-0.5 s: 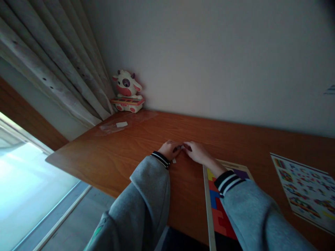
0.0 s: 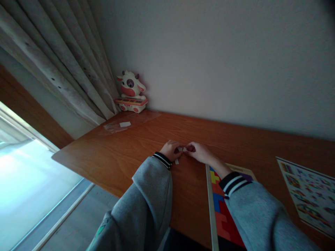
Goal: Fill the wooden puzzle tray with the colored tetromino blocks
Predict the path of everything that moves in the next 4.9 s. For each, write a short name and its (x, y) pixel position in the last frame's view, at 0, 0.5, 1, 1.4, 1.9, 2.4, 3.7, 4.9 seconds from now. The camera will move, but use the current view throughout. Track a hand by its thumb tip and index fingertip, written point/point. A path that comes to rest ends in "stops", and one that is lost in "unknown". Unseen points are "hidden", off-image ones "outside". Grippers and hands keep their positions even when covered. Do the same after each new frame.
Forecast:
small white block: (185, 149) (185, 151) (212, 154) (231, 159) (232, 163) stops
small white block: (180, 149) (180, 148) (180, 149) (176, 150) (174, 157) hidden (177, 158) (182, 160)
left hand: (182, 152)/(185, 148) (182, 152)/(183, 147) (183, 153)/(183, 147) (180, 153)/(179, 149) (178, 159)/(177, 156) (175, 155)/(177, 153) (177, 164)/(177, 151) (186, 167)/(184, 159)
right hand: (185, 152)/(186, 149) (185, 153)/(188, 152) (212, 153)/(214, 155) (234, 160)/(234, 161) (236, 166)/(235, 165) stops

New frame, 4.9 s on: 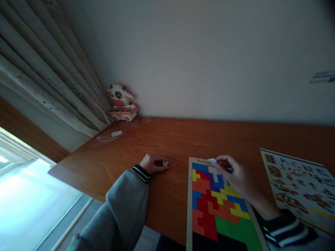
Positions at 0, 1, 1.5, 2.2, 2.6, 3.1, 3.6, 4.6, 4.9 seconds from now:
small white block: (212, 160) (212, 161) (217, 159) (220, 155) (216, 160) (216, 159) (215, 161) hidden hidden
small white block: (166, 162) hidden hidden hidden (208, 161) stops
left hand: (169, 169)/(168, 161) (211, 172)/(212, 157) (215, 174)/(211, 151) (209, 172)/(210, 168) (209, 166)/(208, 159) (209, 162)/(210, 160) (212, 166)/(214, 164) (211, 165)/(208, 163) (210, 165)/(208, 163)
right hand: (214, 163)/(215, 162) (212, 163)/(212, 164) (216, 160)/(219, 161) (222, 156)/(225, 156) (214, 161)/(218, 161) (216, 161)/(217, 160) (215, 163)/(214, 162) (224, 170)/(224, 172) (223, 171)/(223, 175)

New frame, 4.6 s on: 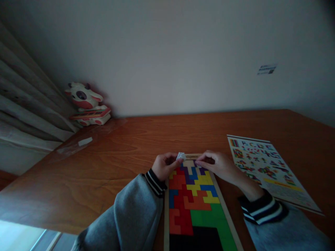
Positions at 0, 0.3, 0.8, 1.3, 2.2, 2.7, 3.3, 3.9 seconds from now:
right hand: (197, 163)/(197, 164) (196, 164)/(197, 167) (196, 166)/(196, 157) (189, 164)/(188, 163) (190, 164)/(187, 161) (189, 166)/(188, 164) (191, 162)/(189, 160) (188, 166)/(187, 165)

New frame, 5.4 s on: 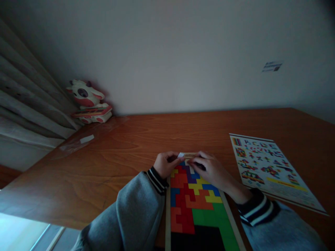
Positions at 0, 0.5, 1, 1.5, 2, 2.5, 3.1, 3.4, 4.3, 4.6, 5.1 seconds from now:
small white block: (181, 155) (185, 159) (193, 152) (193, 160) hidden hidden hidden hidden hidden hidden hidden
left hand: (185, 159)/(183, 158) (187, 164)/(189, 160) (188, 166)/(192, 163) (190, 169)/(193, 167) (191, 171)/(193, 170) (190, 169)/(192, 166) (191, 170)/(192, 167) (190, 166)/(191, 163) (189, 167)/(190, 166) stops
right hand: (192, 164)/(188, 164) (191, 161)/(188, 159) (197, 154)/(195, 154) (195, 158)/(191, 157) (195, 160)/(192, 160) (194, 160)/(193, 160) (194, 161)/(194, 162) (194, 158)/(192, 160) (194, 162)/(189, 161) (196, 158)/(192, 157) (195, 159)/(194, 157)

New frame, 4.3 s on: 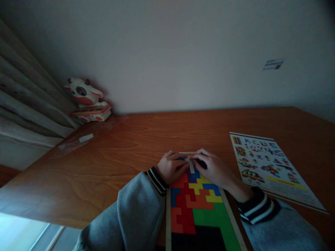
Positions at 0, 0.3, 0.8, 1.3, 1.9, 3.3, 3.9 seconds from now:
wooden puzzle tray: (197, 197) (197, 197) (197, 197) (198, 197) (193, 195) (183, 156) (183, 156)
set of colored tetromino blocks: (197, 198) (197, 198) (197, 198) (197, 199) (193, 196) (183, 156) (183, 156)
small white block: hidden hidden hidden hidden (192, 160) (181, 135) (182, 134)
left hand: (189, 166)/(190, 165) (190, 166)/(191, 165) (189, 167)/(191, 166) (177, 176)/(179, 156) (168, 174)/(170, 155) (164, 155)/(164, 145) (161, 153)/(164, 146)
right hand: (194, 161)/(189, 160) (196, 156)/(192, 156) (195, 157)/(194, 156) (196, 160)/(197, 155) (207, 156)/(203, 152) (205, 152)/(200, 148) (205, 152)/(203, 149)

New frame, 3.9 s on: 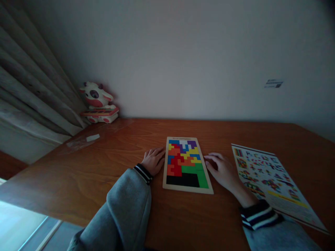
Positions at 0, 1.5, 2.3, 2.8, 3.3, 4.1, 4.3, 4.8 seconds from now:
wooden puzzle tray: (185, 163) (201, 158) (166, 164) (170, 163) (169, 164) (177, 145) (176, 145) (173, 143)
set of colored tetromino blocks: (185, 163) (199, 157) hidden hidden hidden (151, 166) stops
left hand: (164, 159)/(167, 151) (183, 168)/(180, 155) (139, 147)/(142, 153) (150, 148)/(151, 151) (152, 152)/(154, 152) (152, 156)/(150, 140) (155, 156)/(151, 141) (154, 156)/(159, 149)
right hand: (207, 161)/(204, 157) (211, 171)/(205, 157) (143, 189)/(153, 166) (175, 155)/(178, 150) (177, 154)/(183, 150) (192, 147)/(201, 140) (192, 147)/(201, 141) (182, 152)/(193, 138)

